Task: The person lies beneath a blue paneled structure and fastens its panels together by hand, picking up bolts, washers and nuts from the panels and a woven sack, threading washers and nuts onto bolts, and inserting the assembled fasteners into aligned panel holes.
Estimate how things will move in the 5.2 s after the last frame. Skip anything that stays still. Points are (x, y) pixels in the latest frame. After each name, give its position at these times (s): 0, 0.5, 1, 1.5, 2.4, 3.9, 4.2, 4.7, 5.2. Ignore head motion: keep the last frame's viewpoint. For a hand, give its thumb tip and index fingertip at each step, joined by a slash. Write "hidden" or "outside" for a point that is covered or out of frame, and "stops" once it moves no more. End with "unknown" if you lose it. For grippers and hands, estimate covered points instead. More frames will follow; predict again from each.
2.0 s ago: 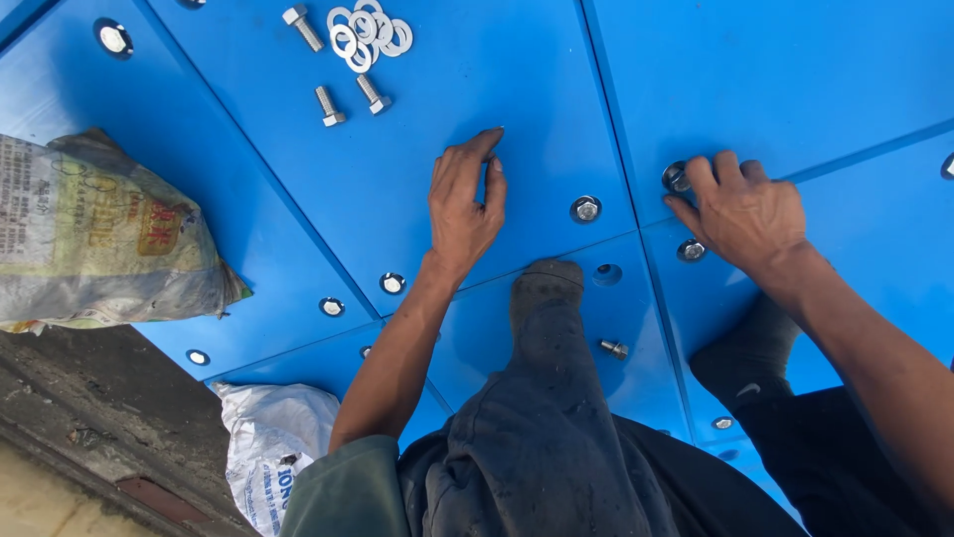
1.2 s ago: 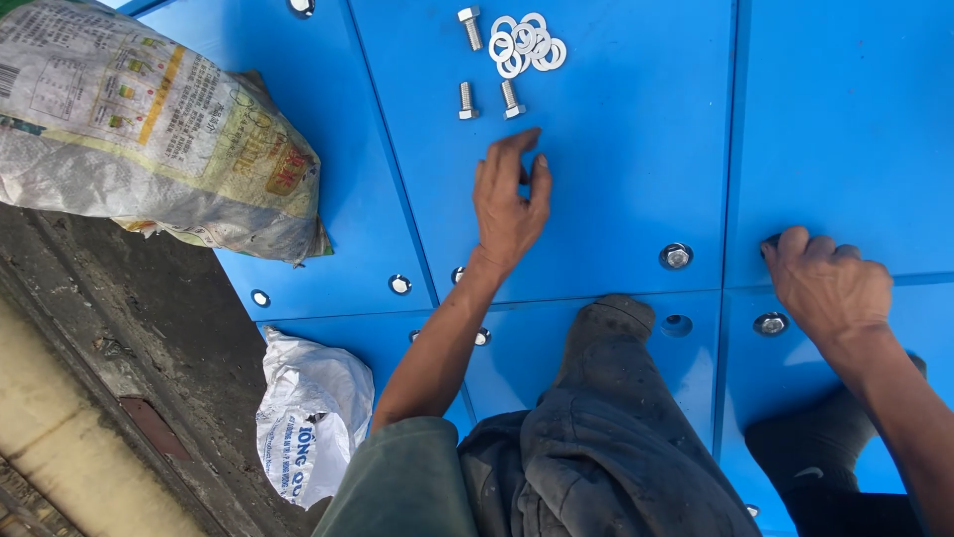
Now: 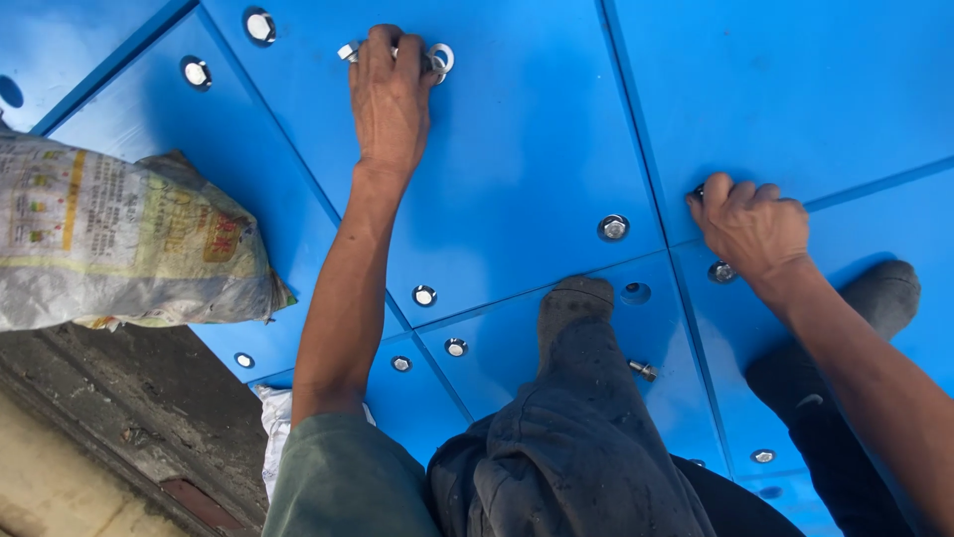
silver hex bolt: (698, 194) (700, 177) (701, 173) (702, 166) hidden (619, 221) stops
silver hex bolt: (406, 111) (406, 111) (410, 94) (548, 117) (884, 207) (872, 217) (908, 134) (886, 131) (841, 128)
flat silver washer: hidden (387, 87) (457, 123) (531, 160) (817, 171) (833, 229) (861, 146) (831, 143) hidden
left hand: (437, 69)/(425, 41) (392, 79)/(378, 83) (429, 94)/(398, 106) (544, 117)/(556, 134) (801, 148)/(819, 143) (818, 232)/(804, 226) (762, 228)/(787, 179) (744, 228)/(776, 183) (746, 221)/(776, 176)
right hand: (694, 202)/(734, 208) (694, 193)/(733, 194) (690, 183)/(727, 171) (709, 214)/(708, 167) (914, 227)/(898, 205) (842, 243)/(866, 214) (858, 166)/(885, 144) (839, 153)/(846, 130) (800, 149)/(840, 147)

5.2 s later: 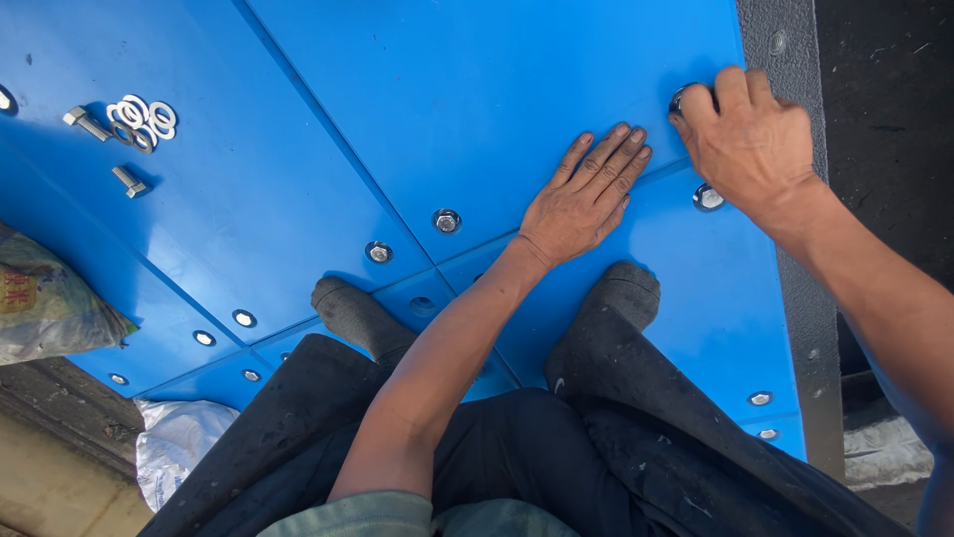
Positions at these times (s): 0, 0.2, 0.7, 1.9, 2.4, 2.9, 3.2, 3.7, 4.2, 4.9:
silver hex bolt: (678, 103) (682, 100) (676, 105) (656, 93) (737, 123) (806, 176) (849, 210) (928, 271) stops
silver hex bolt: (86, 122) (86, 122) (86, 122) (86, 122) (86, 122) (115, 267) (182, 230) (261, 217) (375, 194) (478, 122)
flat silver washer: hidden hidden hidden hidden hidden (62, 289) (62, 289) (128, 223) (76, 182) outside
left hand: (629, 199)/(651, 150) (627, 203)/(648, 151) (423, 182)/(439, 152) (85, 200)/(60, 138) (151, 223)/(132, 195) (233, 243)/(200, 219) (264, 210)/(255, 197) (315, 207)/(326, 192) (400, 188)/(414, 188) (455, 119)/(475, 115)
right hand: (678, 117)/(716, 113) (674, 119)/(727, 110) (682, 118)/(718, 91) (667, 120)/(705, 84) (735, 149)/(767, 121) (760, 210)/(776, 204) (385, 245)/(369, 221) (421, 202)/(430, 198) (449, 199)/(460, 209) (486, 142)/(494, 115)

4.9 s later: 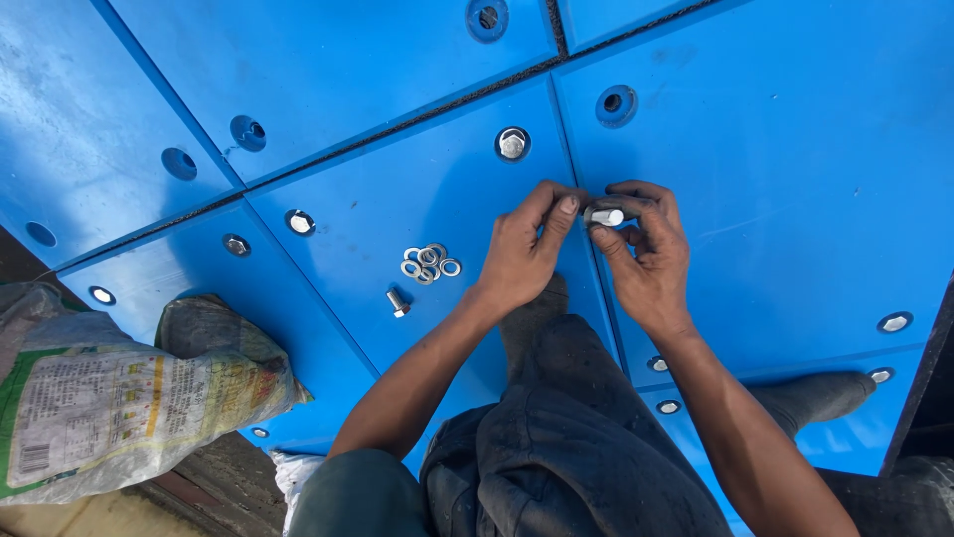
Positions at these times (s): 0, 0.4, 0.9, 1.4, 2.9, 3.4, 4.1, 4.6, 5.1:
silver hex bolt: (605, 216) (573, 103) (554, 103) (539, 103) (542, 107) (537, 117) (530, 132) stops
silver hex bolt: (396, 303) (396, 303) (396, 303) (396, 303) (396, 303) (391, 290) (383, 271) (400, 252) (392, 245)
flat silver washer: (593, 216) (519, 91) (465, 94) hidden hidden hidden hidden hidden hidden
flat silver washer: (450, 267) (450, 267) (450, 267) (450, 267) (450, 267) (450, 267) (450, 267) (434, 242) (430, 239)
left hand: (570, 204)/(579, 198) (541, 91)/(530, 63) (535, 80)/(526, 55) (536, 82)/(526, 60) (532, 81)/(525, 61) (355, 154)/(356, 136) (364, 287)/(359, 284) (382, 283)/(382, 272) (369, 279)/(380, 262)
right hand: (595, 227)/(604, 204) (592, 114)/(586, 91) (584, 115)/(568, 103) (564, 119)/(559, 103) (572, 127)/(613, 104) (583, 127)/(610, 105) (514, 196)/(542, 184) (430, 261)/(432, 228) (429, 248)/(438, 229)

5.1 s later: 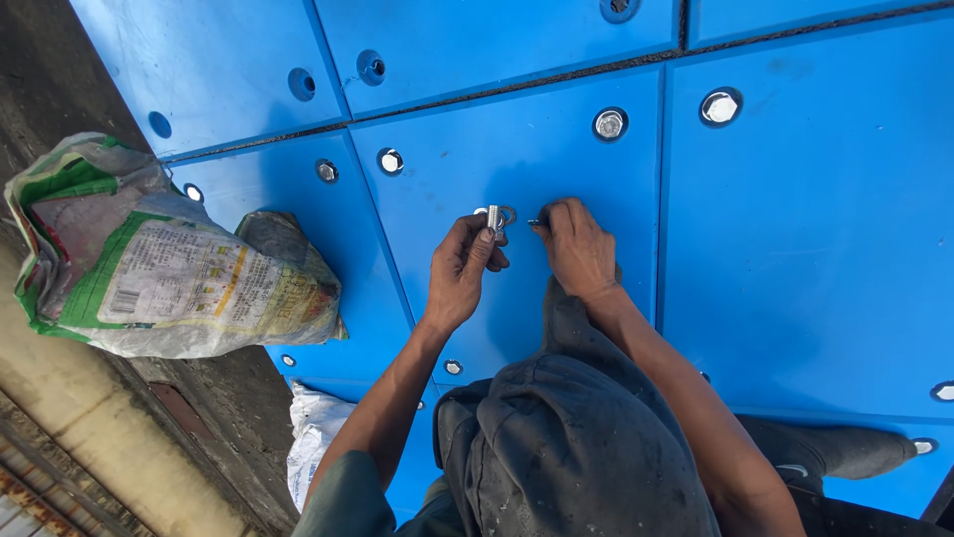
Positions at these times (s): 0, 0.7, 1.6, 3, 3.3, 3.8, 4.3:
silver hex bolt: (493, 221) (632, 221) outside hidden (927, 111) stops
flat silver washer: (534, 222) (645, 209) outside hidden hidden hidden hidden
left hand: (489, 234)/(497, 225) (627, 236)/(611, 233) (650, 117)/(658, 89) (642, 118)/(665, 93) (638, 117)/(664, 91) (645, 120)/(670, 94) (645, 115)/(670, 88)
right hand: (536, 228)/(551, 212) (652, 225)/(654, 213) outside (922, 119)/outside outside (936, 139)/outside outside

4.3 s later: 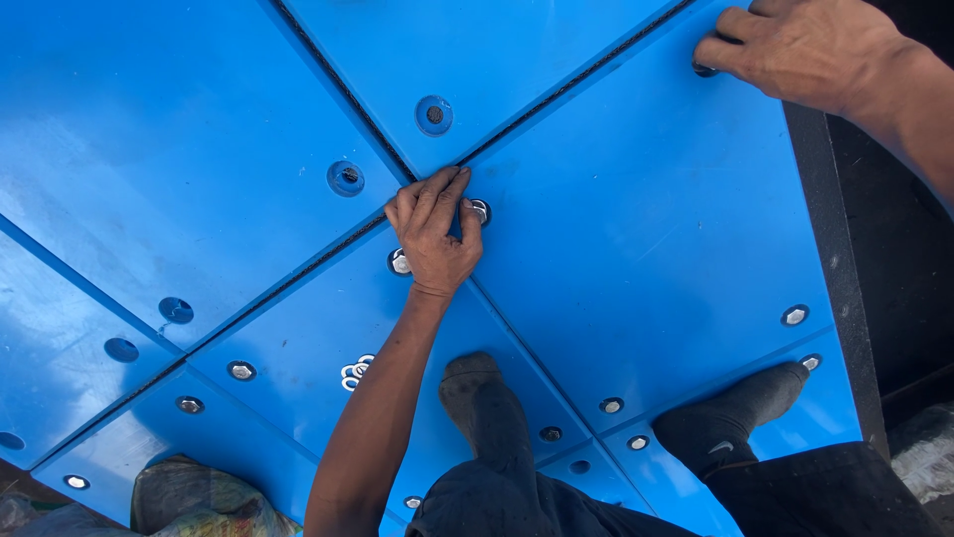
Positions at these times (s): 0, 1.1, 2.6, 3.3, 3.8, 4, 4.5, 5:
silver hex bolt: (704, 66) (714, 53) (710, 57) (723, 54) (707, 59) (714, 55) (725, 46) (720, 48)
right hand: (746, 65)/(721, 40) (699, 62)/(746, 65) (710, 57)/(733, 35) (729, 64)/(740, 36) (721, 61)/(732, 40) (730, 64)/(739, 25) (745, 60)/(747, 45) (729, 59)/(742, 47)

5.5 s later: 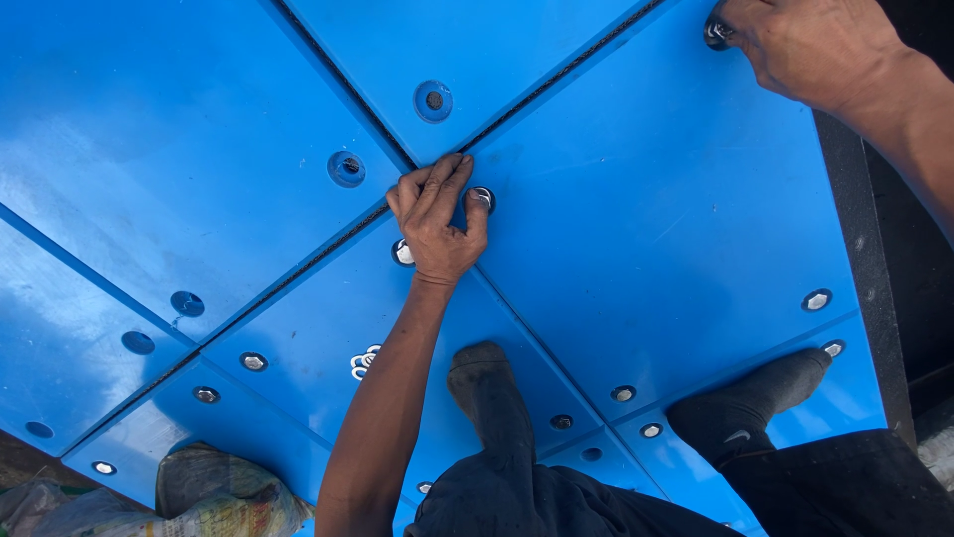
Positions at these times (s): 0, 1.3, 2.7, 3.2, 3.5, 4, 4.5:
right hand: (739, 34)/(737, 11) (714, 44)/(747, 9) (754, 45)/(745, 24) (723, 32)/(752, 38) (746, 41)/(744, 0) (740, 32)/(748, 14) (703, 31)/(718, 16)

